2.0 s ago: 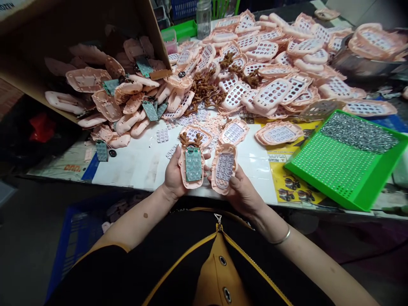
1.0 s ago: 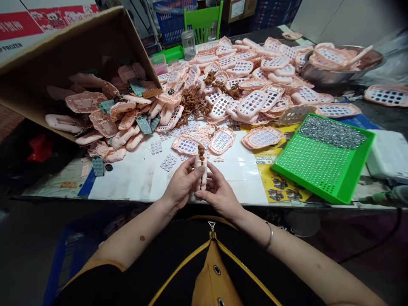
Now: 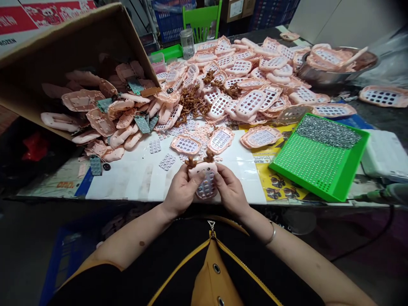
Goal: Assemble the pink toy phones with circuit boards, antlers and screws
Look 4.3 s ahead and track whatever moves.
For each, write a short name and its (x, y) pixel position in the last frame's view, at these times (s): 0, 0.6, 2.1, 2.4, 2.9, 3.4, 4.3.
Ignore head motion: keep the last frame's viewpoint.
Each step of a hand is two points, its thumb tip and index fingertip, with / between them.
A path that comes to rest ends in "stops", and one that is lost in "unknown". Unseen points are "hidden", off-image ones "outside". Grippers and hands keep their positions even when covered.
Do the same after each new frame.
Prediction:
pink toy phone shell with antlers: (203, 176) (205, 177) (207, 173) (213, 171) (219, 166) (191, 175) (217, 178)
left hand: (203, 171)/(202, 163) (205, 171)/(204, 164) (206, 176)/(202, 167) (215, 178)/(208, 162) (222, 182)/(210, 160) (177, 170)/(196, 161) (214, 184)/(216, 169)
right hand: (212, 177)/(209, 164) (215, 171)/(207, 167) (209, 184)/(213, 162) (216, 180)/(217, 169) (232, 162)/(219, 167) (200, 190)/(198, 169) (222, 184)/(220, 175)

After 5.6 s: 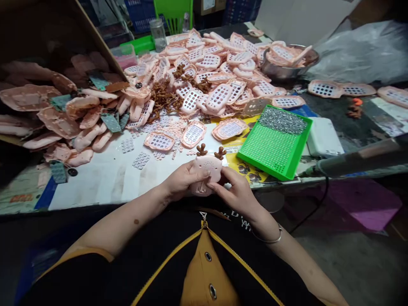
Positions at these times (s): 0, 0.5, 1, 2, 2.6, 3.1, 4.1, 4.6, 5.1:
pink toy phone shell with antlers: (206, 173) (241, 182) (245, 182) (244, 176) (244, 182) (241, 183) (243, 182) (242, 185) (240, 186)
electric screwdriver: (360, 160) (360, 160) outside (397, 147) (363, 159) (353, 158) (379, 143) (361, 146) (343, 149)
left hand: (213, 173)/(215, 167) (242, 195)/(248, 180) (259, 182)/(253, 178) (256, 171)/(250, 172) (256, 172)/(254, 175) (255, 172)/(252, 176) (258, 176)/(251, 177) (258, 184)/(252, 182) (252, 186)/(252, 181)
right hand: (210, 181)/(212, 173) (256, 198)/(269, 176) (365, 166)/(373, 140) (312, 149)/(322, 133) (313, 163)/(307, 175) (277, 165)/(279, 158) (320, 148)/(339, 131) unknown

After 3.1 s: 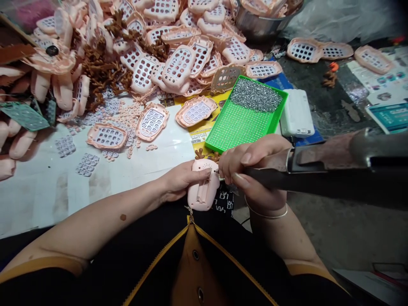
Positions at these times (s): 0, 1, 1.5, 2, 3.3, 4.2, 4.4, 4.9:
pink toy phone shell with antlers: (203, 184) (205, 182) (204, 186) (202, 188) (195, 161) (195, 162) (195, 161) (195, 158)
electric screwdriver: (322, 168) (358, 141) (335, 150) (311, 159) (362, 168) (337, 179) hidden (377, 137)
left hand: (216, 172)/(217, 172) (219, 176)/(216, 173) (219, 186)/(216, 179) (214, 188)/(214, 180) (201, 163)/(200, 151) (203, 162)/(202, 152) (203, 163)/(201, 150) (200, 156)/(197, 147)
right hand: (231, 175)/(236, 162) (285, 144)/(309, 120) unknown

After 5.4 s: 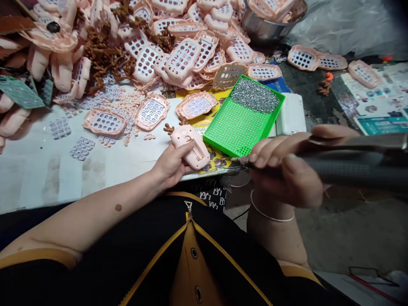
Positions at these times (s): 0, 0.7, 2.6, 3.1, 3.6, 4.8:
electric screwdriver: (338, 163) (297, 179) hidden hidden hidden hidden
right hand: (289, 156)/(320, 130) (203, 172)/(215, 161) (114, 204)/(127, 189) (115, 182)/(125, 180) (112, 178)/(118, 183) (46, 189)/(66, 172)

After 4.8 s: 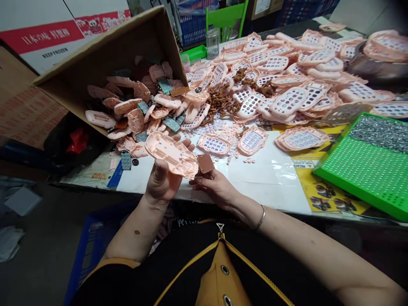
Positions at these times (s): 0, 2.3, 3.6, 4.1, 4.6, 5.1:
pink back shell: (171, 155) (212, 191) (215, 180) (218, 181) (219, 183) (222, 188)
green and brown circuit board: (205, 163) (249, 250) (234, 204) (236, 202) (234, 209) (238, 215)
small round black speaker: hidden (255, 187) (224, 168) (225, 170) (220, 175) (226, 172)
left hand: (158, 161)/(177, 136) (201, 206)/(228, 184) (199, 185)/(227, 158) (212, 193)/(225, 159) (212, 186)/(231, 162) (211, 188)/(236, 171)
right hand: (193, 180)/(195, 172) (254, 196)/(252, 191) (229, 174)/(226, 172) (229, 173)/(227, 170) (227, 179)/(223, 175) (232, 179)/(229, 172)

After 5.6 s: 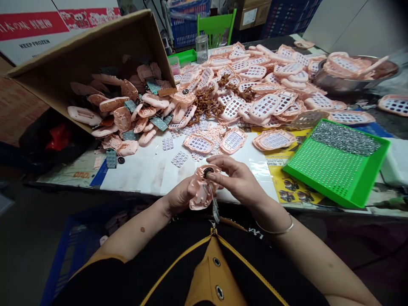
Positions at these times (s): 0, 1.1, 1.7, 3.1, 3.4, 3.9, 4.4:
pink back shell: (204, 187) (185, 172) (192, 185) (192, 190) (192, 191) (196, 193) (194, 186)
green and brown circuit board: (215, 210) (207, 192) (220, 170) (212, 165) (214, 169) (205, 166) (201, 186)
small round black speaker: (208, 173) (182, 159) (191, 171) (194, 174) (195, 175) (195, 172) (194, 170)
left hand: (193, 189)/(217, 173) (193, 162)/(190, 159) (201, 177)/(200, 173) (196, 181)/(203, 176) (196, 177)/(205, 179) (207, 178)/(208, 179) (202, 173)/(203, 171)
right hand: (208, 174)/(208, 168) (214, 195)/(205, 186) (221, 172)/(219, 157) (217, 170)/(212, 161) (219, 169)/(216, 167) (212, 167)/(208, 160) (210, 194)/(194, 184)

